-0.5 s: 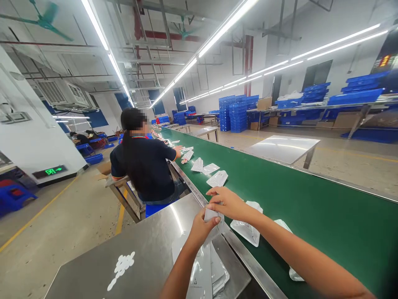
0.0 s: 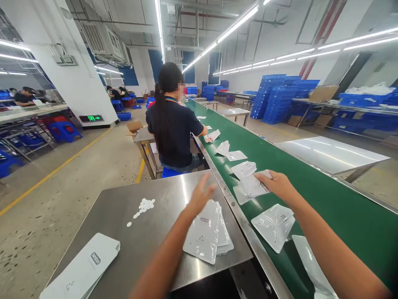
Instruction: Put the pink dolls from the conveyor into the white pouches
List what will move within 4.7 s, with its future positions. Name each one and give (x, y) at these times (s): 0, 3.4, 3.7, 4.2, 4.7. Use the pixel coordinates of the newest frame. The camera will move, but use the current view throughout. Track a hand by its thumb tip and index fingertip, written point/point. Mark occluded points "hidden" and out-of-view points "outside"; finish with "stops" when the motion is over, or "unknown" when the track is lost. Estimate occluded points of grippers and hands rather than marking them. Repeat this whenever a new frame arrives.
pink doll: hidden (208, 162) (222, 162) (224, 165) (208, 175)
left hand: (215, 187)/(214, 178) (188, 186)/(195, 186) (188, 187)/(192, 184) (188, 188)/(190, 189) (200, 197)/(198, 193)
right hand: (254, 176)/(257, 183) (196, 190)/(196, 189) (219, 165)/(220, 167) (226, 160)/(227, 163) (212, 168)/(211, 173)

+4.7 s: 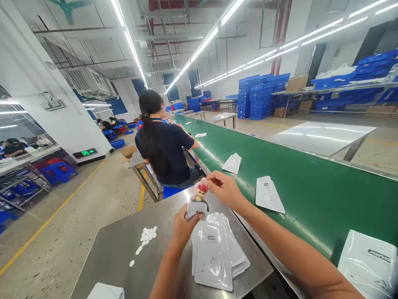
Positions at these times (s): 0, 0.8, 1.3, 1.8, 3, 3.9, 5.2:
white pouch: (197, 209) (225, 213) (261, 195) (246, 181) (246, 181) (246, 181) hidden
white pouch: outside outside outside outside outside outside (210, 244)
left hand: (201, 213)/(198, 209) (226, 219)/(227, 212) (148, 256)/(146, 238) outside outside outside/(163, 294) outside
right hand: (204, 182)/(206, 186) (226, 221)/(226, 220) (261, 182)/(267, 184) (229, 190)/(227, 182) outside/(129, 286) (153, 297)/outside (164, 255)/(159, 242)

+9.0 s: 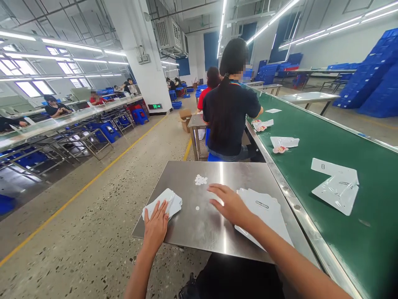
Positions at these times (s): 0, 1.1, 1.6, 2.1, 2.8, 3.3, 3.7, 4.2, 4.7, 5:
white pouch: (163, 205) hidden (217, 229) (261, 232) (288, 218) (302, 217) (335, 240) outside outside outside
pink doll: (280, 149) (280, 149) (280, 149) (280, 149) (328, 185) (320, 183) outside hidden hidden hidden
small white disc: (197, 208) hidden (226, 215) hidden hidden hidden hidden hidden hidden hidden
right hand: (212, 199)/(207, 190) (211, 258)/(198, 254) (232, 217)/(228, 215) (263, 223)/(253, 219) (321, 182)/(315, 179) (318, 177)/(322, 182) (369, 224)/(372, 233) outside outside outside

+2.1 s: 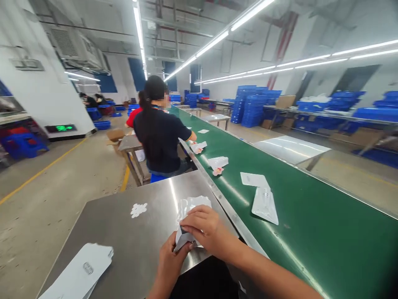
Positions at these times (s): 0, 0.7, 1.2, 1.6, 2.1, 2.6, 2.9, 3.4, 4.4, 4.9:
white pouch: (185, 236) (206, 212) (212, 206) (230, 213) (257, 214) (274, 203) (289, 204) stops
pink doll: (218, 171) (223, 178) (220, 179) (233, 207) hidden hidden hidden hidden hidden hidden
white pouch: (254, 179) (254, 179) (254, 179) (254, 179) (254, 179) (318, 217) (314, 188) (234, 202) (241, 207) (242, 209)
pink doll: (198, 150) (198, 150) (198, 150) (198, 150) (198, 150) (198, 150) (198, 150) (222, 170) (251, 194) (250, 196)
left hand: (192, 241)/(188, 242) (205, 213)/(203, 218) (214, 214)/(210, 214) (230, 221)/(226, 217) (253, 219)/(249, 217) (266, 194)/(265, 195) (274, 188)/(261, 175) (231, 194)/(233, 197) (246, 209)/(242, 205) (247, 213)/(242, 207)
right hand: (188, 226)/(180, 227) (224, 175)/(222, 174) (223, 172)/(225, 175) (238, 194)/(241, 199) (269, 195)/(267, 196) (291, 209)/(289, 210) (319, 194)/(317, 200) (227, 168)/(228, 174) (258, 183)/(257, 189) (257, 185)/(258, 192)

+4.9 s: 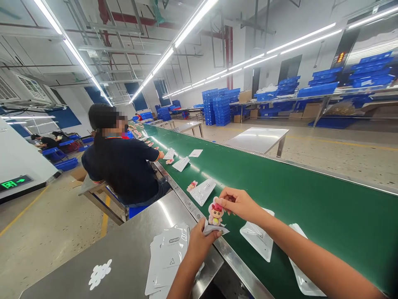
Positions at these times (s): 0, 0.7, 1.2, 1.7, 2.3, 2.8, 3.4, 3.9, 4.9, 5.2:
white pouch: (215, 228) (224, 230) (230, 238) (247, 228) (271, 242) (271, 242) (271, 242) (271, 242) hidden hidden
pink doll: (192, 186) (192, 186) (192, 186) (192, 186) (192, 186) (217, 224) (208, 223) (214, 237) hidden hidden
white pouch: hidden (170, 256) (170, 256) (170, 256) (171, 245) (200, 267) (211, 247) (217, 251) (255, 213) (255, 213)
white pouch: (196, 153) (196, 153) (196, 153) (196, 153) (196, 153) (196, 153) (196, 153) (196, 153) (232, 171) (227, 169)
left hand: (221, 231)/(216, 224) (230, 232)/(226, 222) (235, 232)/(235, 219) (181, 225)/(176, 216) (173, 233)/(172, 222) (200, 251)/(207, 247) (221, 251)/(218, 245) (224, 248)/(221, 232) (161, 237)/(157, 229) (167, 229)/(165, 219)
right hand: (217, 201)/(222, 206) (221, 209)/(223, 213) (231, 225)/(228, 232) (256, 216)/(255, 217) (236, 213)/(231, 200) (213, 216)/(216, 219) (218, 206)/(221, 212) (217, 242)/(218, 242) (230, 177)/(233, 173) (228, 173)/(230, 173)

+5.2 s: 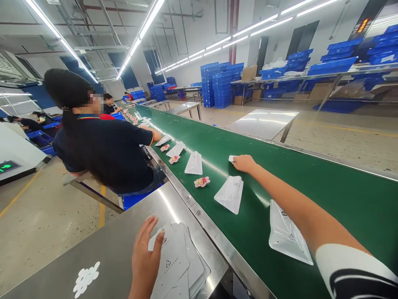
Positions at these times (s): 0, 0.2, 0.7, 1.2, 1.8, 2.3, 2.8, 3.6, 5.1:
white pouch: (233, 159) (219, 176) (224, 265) (216, 247) (228, 239) (254, 225) (258, 219) stops
pink doll: (201, 182) (201, 182) (201, 182) (209, 215) (239, 251) hidden hidden hidden hidden
white pouch: hidden hidden (161, 276) (161, 276) (161, 276) (161, 276) (167, 249) (184, 243) (221, 199)
pink doll: (174, 159) (174, 159) (174, 159) (174, 159) (174, 159) (174, 159) (174, 159) (205, 193) hidden
left hand: (162, 230)/(160, 218) (195, 230)/(185, 201) (218, 239)/(224, 234) (227, 245)/(221, 236) (244, 247)/(237, 224) (175, 232)/(169, 217) (160, 230)/(166, 226) (189, 225)/(192, 220) (165, 229)/(168, 228)
right hand: (233, 162)/(235, 162) (228, 175)/(226, 179) (211, 184)/(220, 191) (211, 193)/(213, 195) (239, 236)/(235, 237) (255, 201)/(267, 209) (223, 198)/(219, 189) (207, 180)/(211, 186) (228, 189)/(226, 182)

